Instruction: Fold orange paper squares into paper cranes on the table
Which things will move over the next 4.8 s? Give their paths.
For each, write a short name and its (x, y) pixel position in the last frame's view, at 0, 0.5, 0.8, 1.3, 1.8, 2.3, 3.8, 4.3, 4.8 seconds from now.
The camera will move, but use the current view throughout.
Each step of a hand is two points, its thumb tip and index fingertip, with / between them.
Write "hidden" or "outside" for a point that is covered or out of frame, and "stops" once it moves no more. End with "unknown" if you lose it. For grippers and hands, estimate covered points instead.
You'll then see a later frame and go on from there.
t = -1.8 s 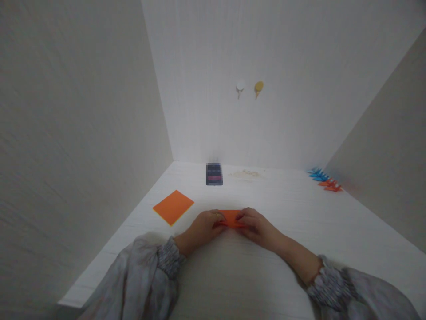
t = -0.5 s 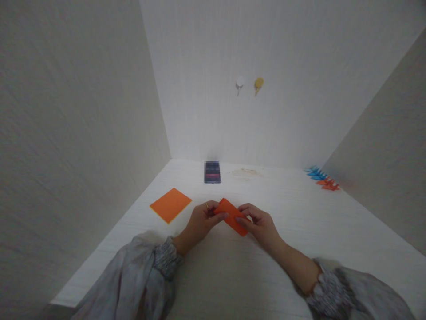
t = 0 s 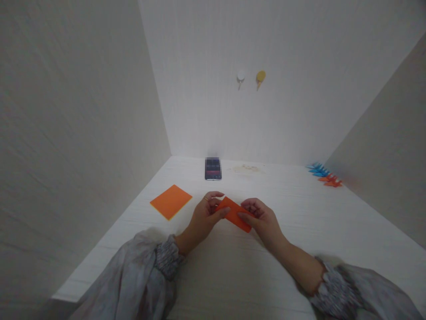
left hand: (229, 209)/(223, 197) (228, 208)/(228, 205) (229, 208)/(228, 205) (228, 207)/(227, 206) (227, 207)/(227, 207) (230, 211)/(228, 205) (226, 208)/(224, 207) (220, 213)/(221, 212) (223, 210)/(227, 209)
right hand: (239, 213)/(242, 207) (239, 214)/(241, 209) (238, 213)/(241, 210) (239, 213)/(240, 210) (240, 210)/(239, 211) (238, 213)/(237, 214) (246, 204)/(247, 205) (241, 210)/(242, 215) (246, 210)/(244, 212)

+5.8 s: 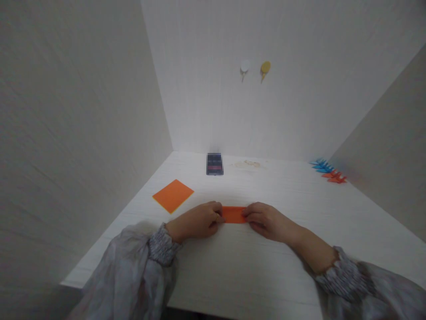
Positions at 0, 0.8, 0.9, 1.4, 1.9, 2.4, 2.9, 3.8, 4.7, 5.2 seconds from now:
left hand: (217, 224)/(226, 228) (226, 222)/(226, 226) stops

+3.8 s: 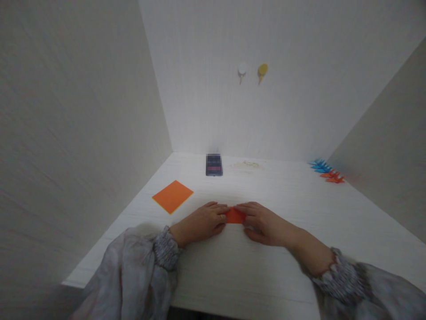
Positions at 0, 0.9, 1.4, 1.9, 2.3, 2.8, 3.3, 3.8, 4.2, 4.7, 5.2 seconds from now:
folded orange paper: (233, 215) (234, 217) (234, 217) (233, 217) (232, 216) (234, 217) (232, 217) (231, 217) (232, 216) (234, 219) (236, 202)
left hand: (225, 225)/(229, 224) (227, 224)/(229, 222) (227, 224)/(228, 224) (224, 224)/(230, 223) (224, 224)/(229, 224) (230, 221)/(233, 220) (229, 220)/(232, 208) (221, 216)/(221, 211) (219, 208)/(215, 211) (229, 216)/(224, 209) (230, 202)/(229, 201)
right hand: (248, 232)/(244, 231) (248, 236)/(243, 230) (244, 232)/(235, 220) (244, 227)/(235, 209) (250, 216)/(243, 212) (242, 220)/(232, 213) (242, 220)/(232, 215) (243, 220)/(232, 215) (245, 219)/(234, 214) (243, 219)/(235, 205) (241, 203)/(241, 199)

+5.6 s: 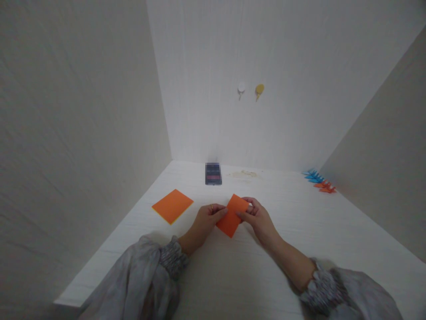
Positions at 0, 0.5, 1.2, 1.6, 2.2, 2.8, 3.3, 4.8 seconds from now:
folded orange paper: (232, 215) (233, 215) (234, 225) (234, 221) (237, 229) (238, 221) stops
left hand: (228, 209)/(230, 212) (228, 210)/(227, 208) (226, 213)/(227, 214) (228, 213)/(226, 204) (233, 223)/(228, 213) (231, 220)/(225, 204) (231, 220)/(225, 206) (230, 217)/(227, 210)
right hand: (237, 213)/(239, 203) (237, 215)/(232, 210) (241, 221)/(236, 216) (242, 219)/(234, 217) (234, 217)/(233, 219) (239, 213)/(239, 215) (238, 216)/(238, 219) (239, 216)/(238, 220)

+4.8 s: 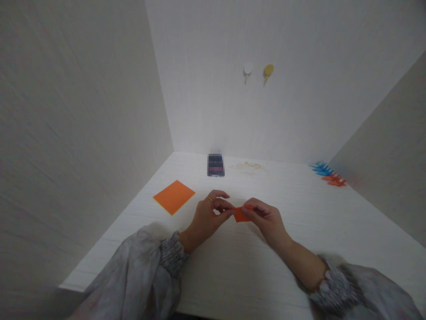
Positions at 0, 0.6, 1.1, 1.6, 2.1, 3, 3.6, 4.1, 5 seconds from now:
folded orange paper: (242, 214) (243, 215) (242, 218) (244, 221) (242, 217) (232, 220) (217, 203) (232, 216) (233, 227)
left hand: (234, 211)/(231, 204) (235, 211)/(231, 200) (236, 211)/(234, 213) (239, 214)/(236, 216) (235, 211)/(233, 213) (229, 205)/(229, 208) (213, 192)/(212, 197) (230, 200)/(227, 205) (236, 215)/(234, 217)
right hand: (244, 210)/(243, 214) (244, 210)/(244, 214) (243, 210)/(242, 216) (247, 206)/(251, 220) (245, 207)/(241, 212) (240, 214)/(240, 224) (249, 205)/(247, 215) (241, 208)/(242, 217) (239, 216)/(241, 223)

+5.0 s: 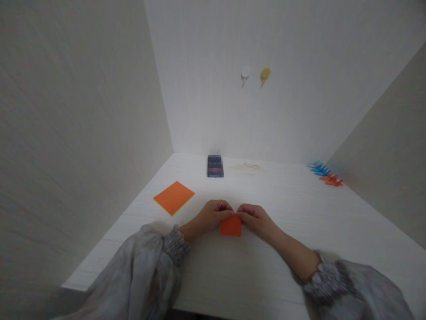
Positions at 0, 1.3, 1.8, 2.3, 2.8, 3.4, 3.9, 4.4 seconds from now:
folded orange paper: (231, 225) (225, 210) (235, 217) (235, 211) (238, 209) (234, 215) (233, 224) (232, 227)
left hand: (234, 213)/(232, 216) (220, 202)/(218, 205) (227, 204)/(225, 209) (228, 200)/(227, 208) (231, 204)/(232, 205) (231, 210)/(232, 205) (228, 217)/(231, 217) (225, 219)/(231, 217)
right hand: (237, 214)/(239, 221) (248, 207)/(248, 213) (239, 211)/(239, 203) (234, 225)/(232, 202) (237, 217)/(233, 200) (238, 215)/(232, 201) (238, 216)/(236, 212) (241, 219)/(235, 217)

